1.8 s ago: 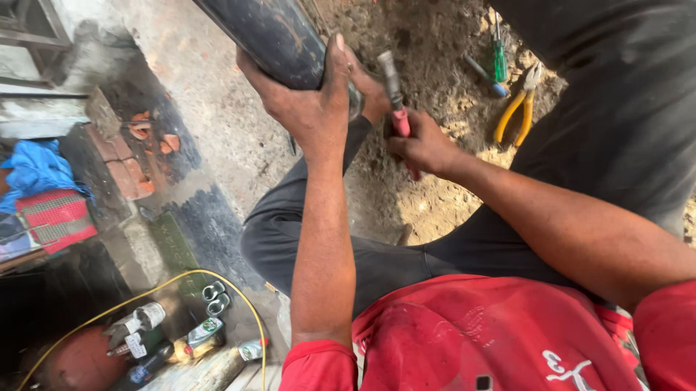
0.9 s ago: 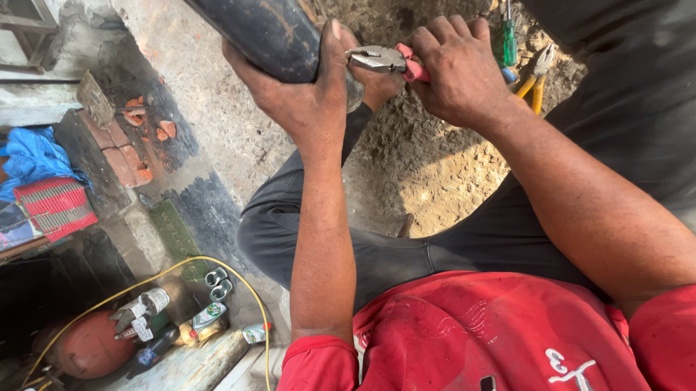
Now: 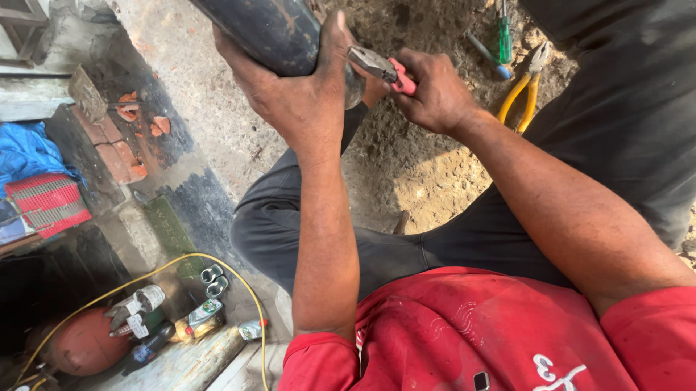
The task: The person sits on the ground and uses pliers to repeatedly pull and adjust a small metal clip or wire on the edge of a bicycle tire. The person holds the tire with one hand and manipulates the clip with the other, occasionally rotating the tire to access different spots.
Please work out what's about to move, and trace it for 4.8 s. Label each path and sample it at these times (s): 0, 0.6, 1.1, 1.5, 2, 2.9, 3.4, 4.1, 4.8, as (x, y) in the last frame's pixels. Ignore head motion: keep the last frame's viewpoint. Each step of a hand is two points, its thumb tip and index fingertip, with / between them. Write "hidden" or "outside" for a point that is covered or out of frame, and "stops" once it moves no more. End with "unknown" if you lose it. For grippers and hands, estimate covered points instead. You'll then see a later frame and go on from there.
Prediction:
red-handled pliers: (398, 77) (403, 70) (400, 57) (393, 45) (378, 67) (368, 75) (389, 83) (479, 54) (479, 54)
bicycle wheel with black mudguard: (268, 28) (271, 29) (271, 30) (277, 37) (266, 53) (292, 61) (297, 68) (291, 64) (291, 64)
left hand: (340, 29)/(220, 20) (344, 42)/(296, 31) (346, 45)/(291, 30) (353, 48)/(295, 34) (335, 55)/(281, 39) (339, 81)/(306, 59) (338, 85)/(316, 62) (338, 95)/(316, 74) (341, 82)/(313, 65)
right hand: (395, 86)/(397, 78) (384, 90)/(394, 76) (397, 84)/(372, 50) (372, 83)/(368, 63) (378, 77)/(378, 60) (369, 81)/(364, 73) (397, 94)/(384, 73) (327, 19)/(328, 44) (326, 41)/(329, 48)

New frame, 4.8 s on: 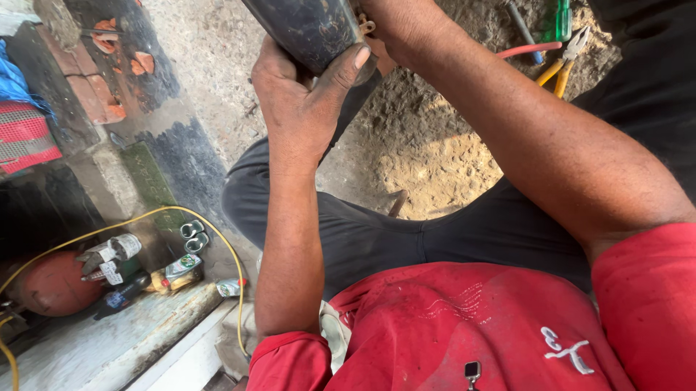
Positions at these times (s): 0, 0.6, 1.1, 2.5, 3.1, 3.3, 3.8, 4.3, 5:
red-handled pliers: (520, 51) (520, 51) (520, 51) (520, 51) (520, 51) (520, 51) (520, 51) (481, 60) (425, 42)
bicycle wheel with black mudguard: (308, 28) (310, 25) (309, 27) (308, 28) (307, 16) (299, 10) (305, 18) outside (311, 7)
left hand: (363, 57)/(332, 31) (370, 65)/(315, 19) (367, 68)/(323, 31) (373, 42)/(323, 16) (363, 44)/outside (369, 43)/(274, 4) (374, 30)/(289, 4) (370, 36)/outside (362, 53)/outside
right hand: (346, 1)/(347, 10) outside/(345, 6) outside/(345, 4) (369, 8)/(379, 2) outside outside outside (466, 77)/(485, 32) (411, 60)/(409, 50)

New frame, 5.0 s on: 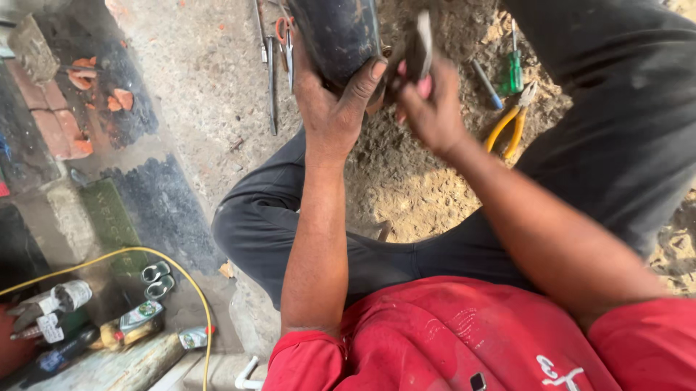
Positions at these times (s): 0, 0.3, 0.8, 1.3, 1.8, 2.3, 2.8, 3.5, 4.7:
red-handled pliers: (422, 74) (427, 82) (421, 78) (407, 73) (408, 79) (416, 69) (416, 66) (408, 79) (449, 158)
bicycle wheel with black mudguard: (336, 35) (338, 43) (337, 44) (335, 43) (334, 27) (336, 34) (347, 37) (337, 36) (341, 72)
left hand: (379, 73)/(330, 16) (377, 76)/(331, 24) (374, 77)/(323, 18) (377, 74)/(314, 13) (381, 72)/(325, 19) (381, 78)/(321, 21) (392, 71)/(313, 19) (390, 66)/(327, 17) (390, 58)/(345, 52)
right hand: (406, 90)/(404, 83) (407, 82)/(400, 75) (399, 78)/(402, 80) (402, 79)/(405, 87) (400, 86)/(406, 63) (414, 70)/(425, 64) (399, 66)/(416, 66) (406, 85)/(409, 67) (421, 117)/(430, 104)

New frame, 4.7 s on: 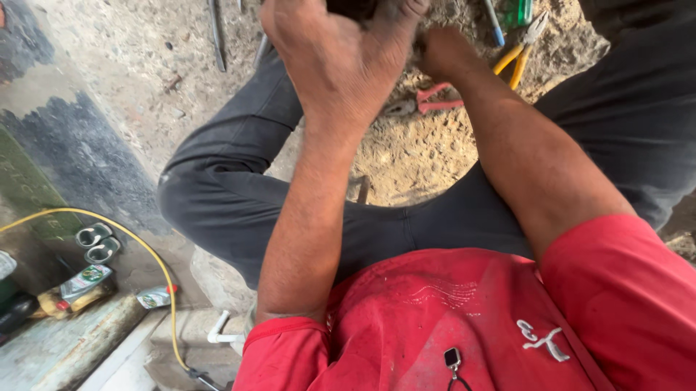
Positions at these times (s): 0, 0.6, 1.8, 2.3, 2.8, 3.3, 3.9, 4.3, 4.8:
bicycle wheel with black mudguard: (350, 7) outside outside outside outside outside outside outside outside
left hand: outside outside outside (425, 9)/outside stops
right hand: (408, 63)/(417, 47) outside (410, 6)/outside (415, 19)/(425, 3) (406, 15)/(417, 6) (411, 6)/outside (412, 6)/outside outside (416, 1)/outside

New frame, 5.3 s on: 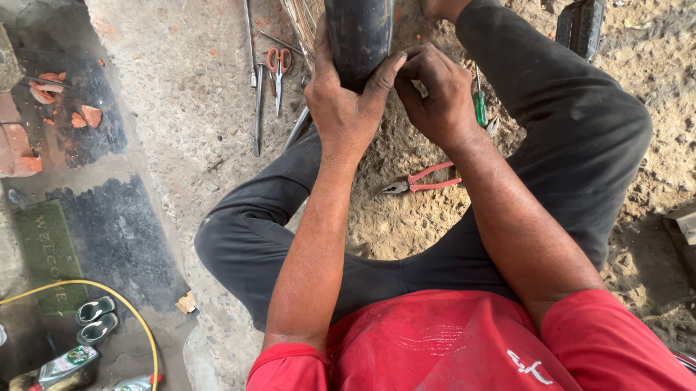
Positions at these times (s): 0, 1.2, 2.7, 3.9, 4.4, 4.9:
red-handled pliers: (415, 182) (415, 134) (479, 156) (463, 156) (466, 157) (472, 151)
bicycle wheel with black mudguard: (357, 37) (346, 97) stops
left hand: (399, 71)/(329, 16) (412, 150)/(384, 158) (450, 144)/(472, 127) (448, 140)/(460, 124) (452, 148)/(462, 134) (447, 147)/(463, 128)
right hand: (395, 68)/(407, 73) (425, 160)/(429, 157) (487, 207)/(483, 192) (482, 190)/(471, 177) (476, 198)/(469, 187) (476, 207)/(485, 173)

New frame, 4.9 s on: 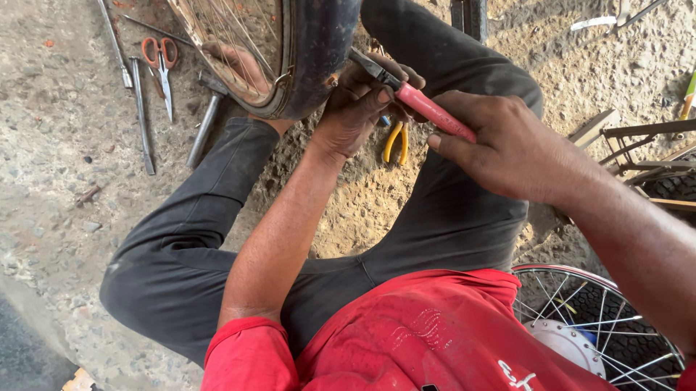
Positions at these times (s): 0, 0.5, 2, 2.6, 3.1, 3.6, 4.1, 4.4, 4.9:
red-handled pliers: (411, 97) (401, 111) (409, 100) (397, 111) (398, 110) (399, 106) (404, 99) (398, 106) (397, 111)
left hand: (390, 95)/(397, 76) (383, 98)/(386, 84) (392, 97)/(393, 85) (382, 88)/(386, 75) (382, 82)/(384, 78) (378, 83)/(383, 76) (380, 86)/(384, 77) (378, 80)/(376, 74) (380, 79)/(375, 73)
right hand: (433, 143)/(430, 112) (438, 146)/(411, 149) (433, 145)/(426, 114) (431, 142)/(410, 142) (430, 130)/(409, 146) (429, 134)/(419, 139) (432, 144)/(437, 128) (425, 140)/(411, 145) (427, 133)/(409, 149)

